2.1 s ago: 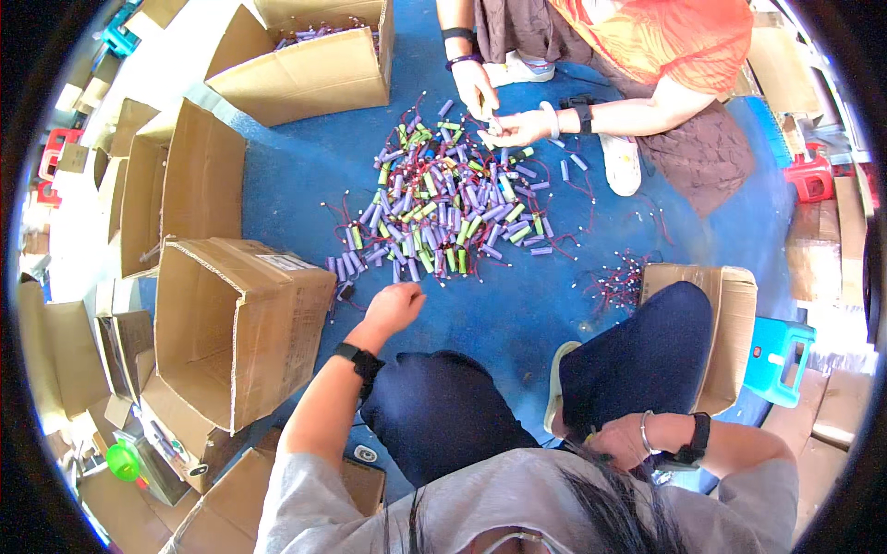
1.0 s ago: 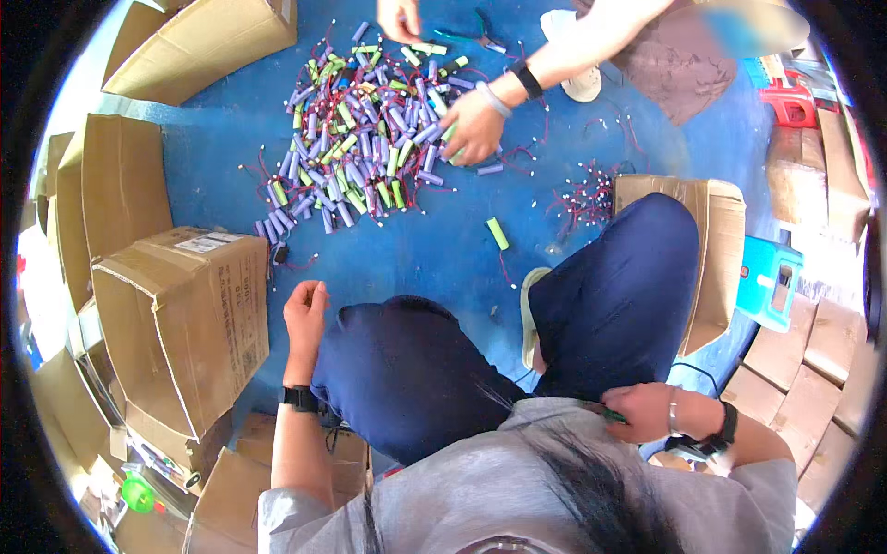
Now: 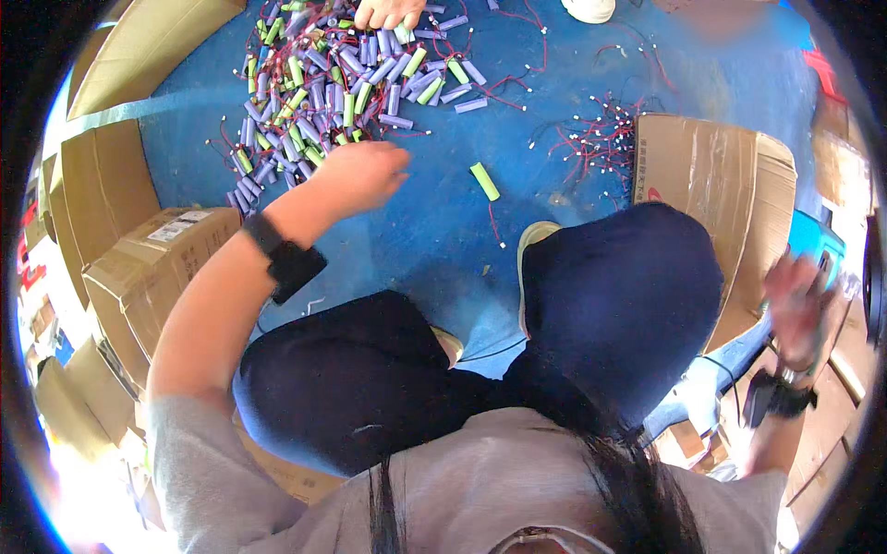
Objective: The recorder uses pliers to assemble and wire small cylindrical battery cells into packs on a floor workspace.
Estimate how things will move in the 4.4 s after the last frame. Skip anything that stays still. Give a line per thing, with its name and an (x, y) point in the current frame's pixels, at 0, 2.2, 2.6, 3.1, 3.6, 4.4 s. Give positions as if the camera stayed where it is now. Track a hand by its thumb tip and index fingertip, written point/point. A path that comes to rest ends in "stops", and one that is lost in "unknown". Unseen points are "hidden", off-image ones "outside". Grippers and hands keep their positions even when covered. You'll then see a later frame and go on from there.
green-handled cutting pliers: hidden (485, 110) (490, 115) (526, 105) (566, 90) (491, 154)
purple battery cell: (471, 105) (471, 105) (471, 105) (471, 105) (451, 151) (442, 155)
left hand: (396, 177)/(394, 170) (478, 147)/(482, 145) (482, 173)/(468, 183) (463, 128)/(455, 115) (454, 157)/(443, 157) (448, 163)/(439, 145)
right hand: (821, 291)/(793, 284) (507, 120)/(504, 133) (500, 115)/(487, 135) (524, 116)/(521, 132) (560, 106)/(570, 118) (497, 173)/(511, 171)

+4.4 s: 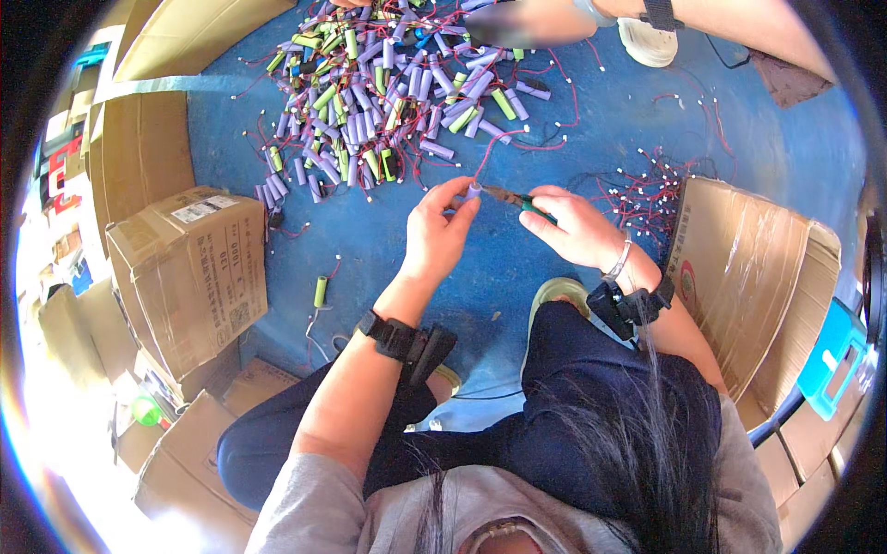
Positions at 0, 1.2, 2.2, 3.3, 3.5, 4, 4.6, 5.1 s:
green-handled cutting pliers: (521, 201) (509, 195) (533, 183) (526, 182) (527, 184) (531, 176) (566, 203) (525, 200)
purple battery cell: (468, 194) (483, 196) (455, 172) (480, 166) (482, 168) (492, 181) (455, 157) (475, 178)
left hand: (474, 203)/(469, 182) (486, 190)/(487, 194) (459, 175)/(455, 169) (481, 176)/(480, 154) (482, 179)/(479, 158) (497, 179)/(484, 198) (444, 150)/(448, 140) (451, 168)/(466, 161)
right hand: (522, 223)/(540, 222) (489, 230)/(515, 186) (537, 198)/(524, 200) (525, 210)/(544, 194) (527, 212)/(546, 199) (539, 193)/(556, 191) (564, 213)/(576, 195) (524, 233)/(540, 212)

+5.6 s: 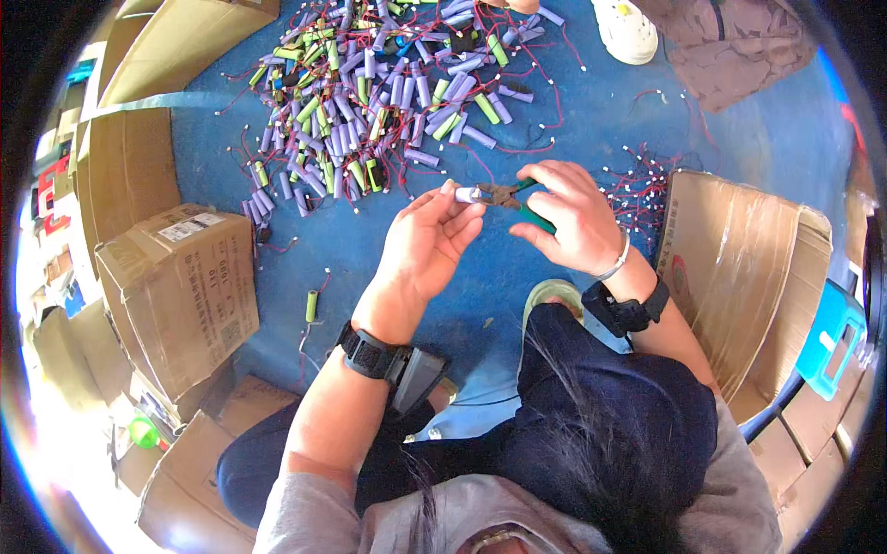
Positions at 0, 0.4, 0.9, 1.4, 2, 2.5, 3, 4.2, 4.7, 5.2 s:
green-handled cutting pliers: (514, 199) (524, 197) (521, 199) (547, 258) (558, 166) (531, 180) (532, 186) (534, 167) (540, 161) (537, 169)
purple battery cell: (466, 194) (472, 189) (474, 200) (461, 187) (446, 174) (453, 187) (445, 196) (469, 213) (493, 215) (492, 217)
purple battery cell: (480, 137) (480, 137) (480, 137) (478, 139) (475, 153) (484, 168) (485, 179) (503, 200) (512, 207) (510, 206)
left hand: (442, 187)/(455, 187) (451, 192)/(461, 187) (482, 208)/(478, 202) (465, 154)/(463, 141) (478, 171)/(466, 165) (483, 186)/(475, 163) (480, 192)/(477, 178) (499, 213)/(514, 206) (513, 211)/(523, 209) (517, 216)/(523, 211)
right hand: (520, 233)/(541, 210) (523, 222)/(546, 209) (523, 228)/(544, 214) (556, 276)/(562, 263) (553, 195)/(570, 185) (525, 207)/(542, 191) (535, 210)/(556, 202) (524, 192)/(521, 188) (530, 181)/(520, 184) (518, 194)/(516, 183)

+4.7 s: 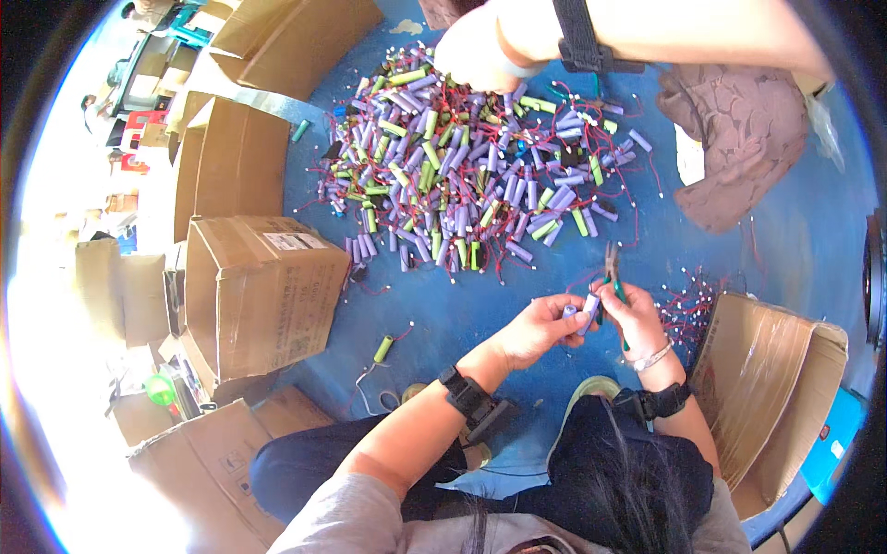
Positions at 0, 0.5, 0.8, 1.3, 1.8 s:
green-handled cutting pliers: (614, 277) (610, 283) (619, 279) (642, 272) (645, 276)
purple battery cell: (570, 314) (567, 315) (537, 290) hidden hidden
purple battery cell: (588, 312) (585, 311) (545, 281) (563, 295) (594, 337)
left hand: (587, 315)/(593, 314) (587, 319)/(592, 315) (558, 282)/(556, 284) (560, 281)/(559, 285) (587, 328)/(588, 336)
right hand: (604, 292)/(595, 293) (592, 301)/(592, 291) (594, 296)/(600, 288) (617, 284)/(624, 269) (622, 283)/(627, 270)

